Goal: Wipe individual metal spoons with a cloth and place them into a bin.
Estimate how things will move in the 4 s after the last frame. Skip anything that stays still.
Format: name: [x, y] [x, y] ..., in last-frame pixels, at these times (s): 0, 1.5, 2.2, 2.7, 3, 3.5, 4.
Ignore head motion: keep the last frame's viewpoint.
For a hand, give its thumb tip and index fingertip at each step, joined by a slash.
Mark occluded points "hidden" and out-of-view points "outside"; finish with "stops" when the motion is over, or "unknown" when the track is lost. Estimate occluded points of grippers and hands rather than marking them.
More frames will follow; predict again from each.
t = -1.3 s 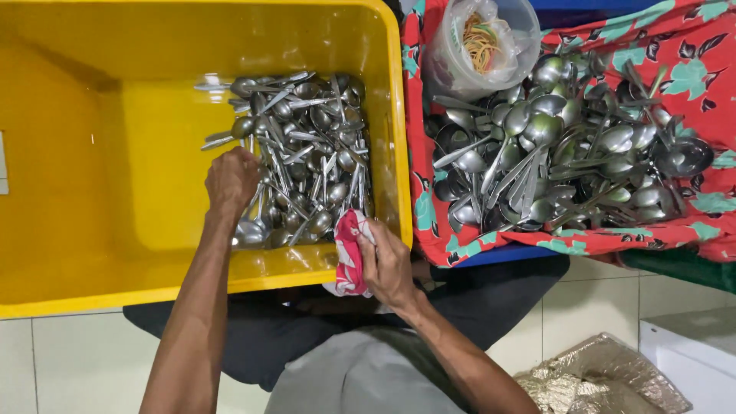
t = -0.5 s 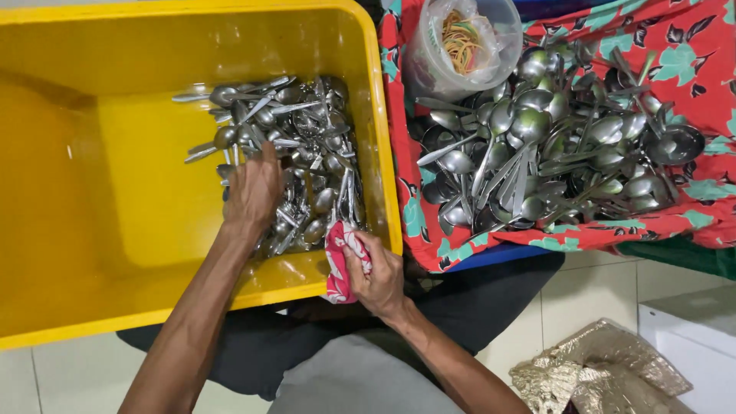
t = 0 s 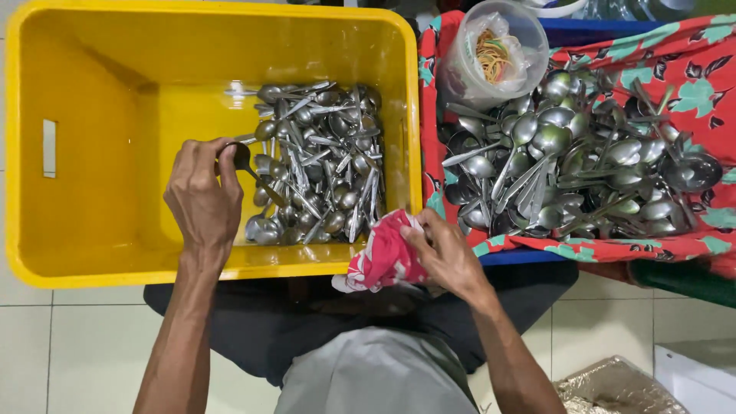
pink and white floral cloth: [384, 255] [354, 251] [382, 228] [368, 262] [397, 247] [390, 258] [383, 259]
metal spoon: [255, 175] [327, 178] [380, 133] [305, 137] [324, 192] [330, 207] [325, 215]
left hand: [229, 143]/[230, 142] [308, 142]/[308, 147] [399, 282]/[390, 259] [316, 161]/[336, 160] [313, 210]/[334, 225] [320, 234]/[333, 241] [314, 235]/[333, 239]
right hand: [407, 233]/[415, 233] [340, 217]/[341, 228] [389, 182]/[380, 185] [354, 244]/[360, 228] [402, 195]/[391, 176] [331, 203]/[330, 194] [343, 182]/[344, 179]

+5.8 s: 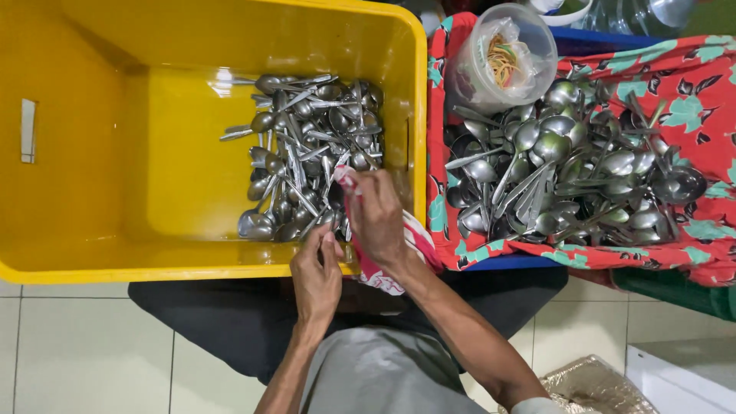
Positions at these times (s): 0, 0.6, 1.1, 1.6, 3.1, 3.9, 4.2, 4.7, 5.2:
pink and white floral cloth: [385, 244] [364, 230] [352, 257] [407, 257] [406, 282] [386, 321] [404, 337] [410, 243] [386, 241]
metal spoon: [332, 215] [358, 208] [345, 221] hidden hidden [644, 112] stops
left hand: [327, 239]/[336, 225] [351, 237]/[340, 225] [322, 168]/[339, 154] [317, 189]/[346, 183] [363, 302]/[376, 281] [375, 351]/[350, 299] [398, 384]/[392, 371] [325, 162]/[325, 160] [310, 166]/[323, 162]
right hand: [353, 188]/[349, 174] [384, 184]/[375, 174] [335, 222]/[341, 237] [344, 227]/[326, 212] [430, 272]/[415, 255] [403, 355]/[398, 339] [426, 360]/[425, 319] [386, 238]/[422, 213] [369, 242]/[378, 228]

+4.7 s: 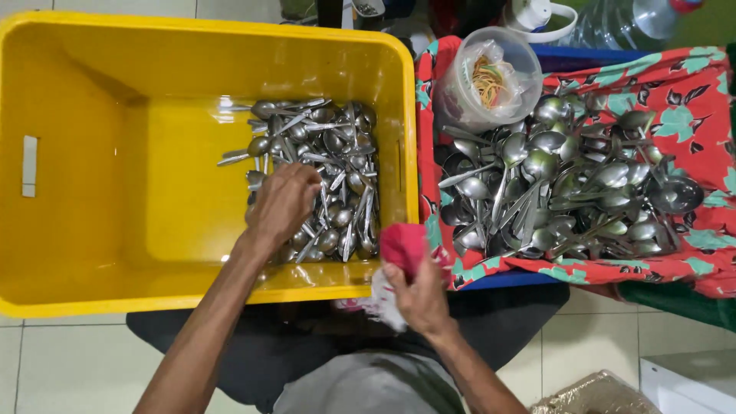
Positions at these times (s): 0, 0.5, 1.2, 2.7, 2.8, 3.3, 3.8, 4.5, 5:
pink and white floral cloth: [400, 267] [377, 266] [425, 292] [377, 259] [379, 259] [372, 254] [374, 260] [413, 312] [398, 354]
metal spoon: hidden hidden [291, 218] [311, 224] [310, 228] [291, 235] [310, 215] [392, 292] [249, 299]
left hand: [315, 187]/[315, 185] [303, 189]/[316, 184] [272, 242]/[266, 247] [296, 256]/[307, 256] [302, 258]/[318, 264] [290, 266]/[303, 271] [312, 257]/[328, 258] [397, 345]/[403, 353] unknown
right hand: [376, 263]/[412, 236] [360, 268]/[368, 253] [434, 273]/[449, 238] [336, 207]/[336, 187] [320, 221]/[311, 205] [342, 192]/[347, 186] [407, 236]/[382, 227] [464, 341]/[463, 320] [456, 317]/[445, 292]

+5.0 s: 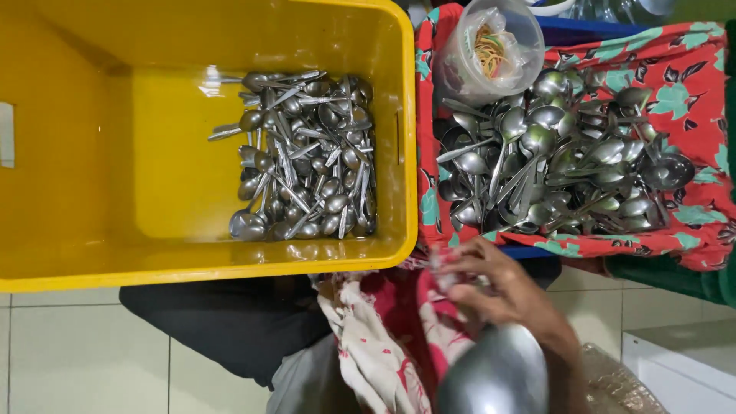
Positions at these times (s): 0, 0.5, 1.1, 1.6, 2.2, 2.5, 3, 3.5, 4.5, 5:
pink and white floral cloth: [397, 328] [341, 349] [365, 238] [362, 252] [354, 260] [334, 274] [346, 280] [343, 234] [361, 236] [354, 269]
metal spoon: [270, 268] [65, 286] [317, 209] [364, 201] [347, 199] [310, 216] [316, 203] [329, 211] [320, 234] [339, 267]
right hand: [455, 289]/[443, 266] [367, 395]/[344, 364] [401, 235]/[378, 220] [373, 216]/[362, 217] [351, 215]/[358, 244] [323, 251]/[342, 277] [344, 253]/[348, 272] [357, 237]/[340, 215] [352, 207]/[351, 201] [326, 246]/[338, 264]

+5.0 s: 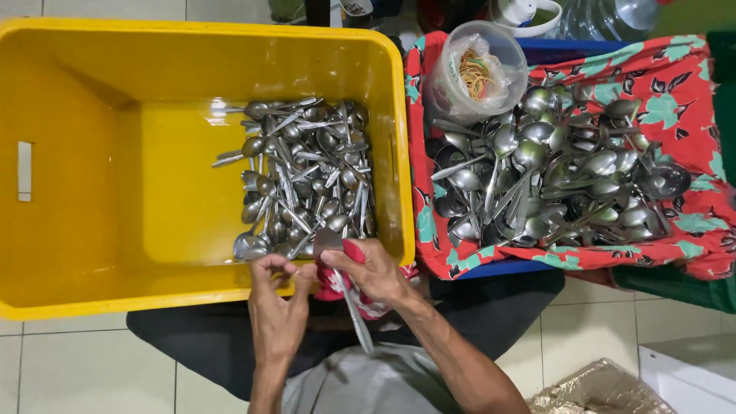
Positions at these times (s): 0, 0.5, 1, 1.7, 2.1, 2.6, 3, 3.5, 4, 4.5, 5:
pink and white floral cloth: [357, 282] [323, 272] [359, 315] [383, 307] [389, 332] [382, 336] [397, 348] [368, 252] [364, 263] stops
metal spoon: [344, 282] [361, 242] [381, 193] [568, 177] stops
left hand: [313, 270]/[288, 265] [275, 242]/[299, 221] [383, 198]/[338, 126] [346, 347]/[351, 336] [340, 346]/[340, 314] [406, 388]/[391, 379] [419, 387]/[403, 382] [327, 195]/[318, 194] [321, 185]/[318, 169] [317, 195]/[318, 200] [307, 216]/[301, 223]
right hand: [329, 260]/[341, 277] [307, 300]/[304, 268] [314, 351]/[315, 328] [412, 311]/[405, 290] [426, 350]/[403, 302] [443, 389]/[390, 308] [413, 404]/[426, 383] [367, 262]/[373, 245] [361, 266]/[366, 249] stops

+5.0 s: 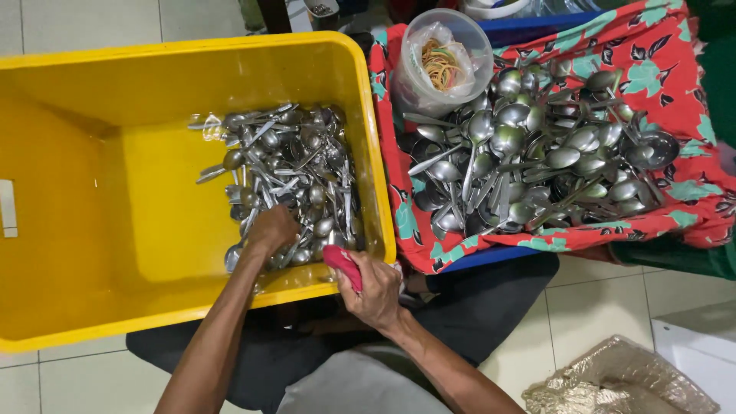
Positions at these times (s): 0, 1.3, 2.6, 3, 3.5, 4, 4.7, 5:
pink and white floral cloth: [345, 268] [362, 262] [357, 263] [357, 259] [358, 262] [351, 266] [361, 265] [342, 261]
metal spoon: hidden [293, 220] [290, 223] [313, 213] [323, 213] [299, 225] [261, 204] [302, 218]
left hand: [294, 227]/[289, 234] [286, 251]/[298, 261] [280, 252]/[290, 252] [310, 243]/[304, 232] [351, 252]/[349, 258] [267, 177]/[297, 171] [222, 151]/[247, 145] [266, 160]/[295, 161]
right hand: [340, 270]/[349, 255] [299, 201]/[305, 201] [314, 182]/[318, 174] [317, 192]/[317, 190] [326, 171]/[330, 184] [303, 193]/[306, 203] [311, 225]/[306, 227] [301, 202]/[296, 205]

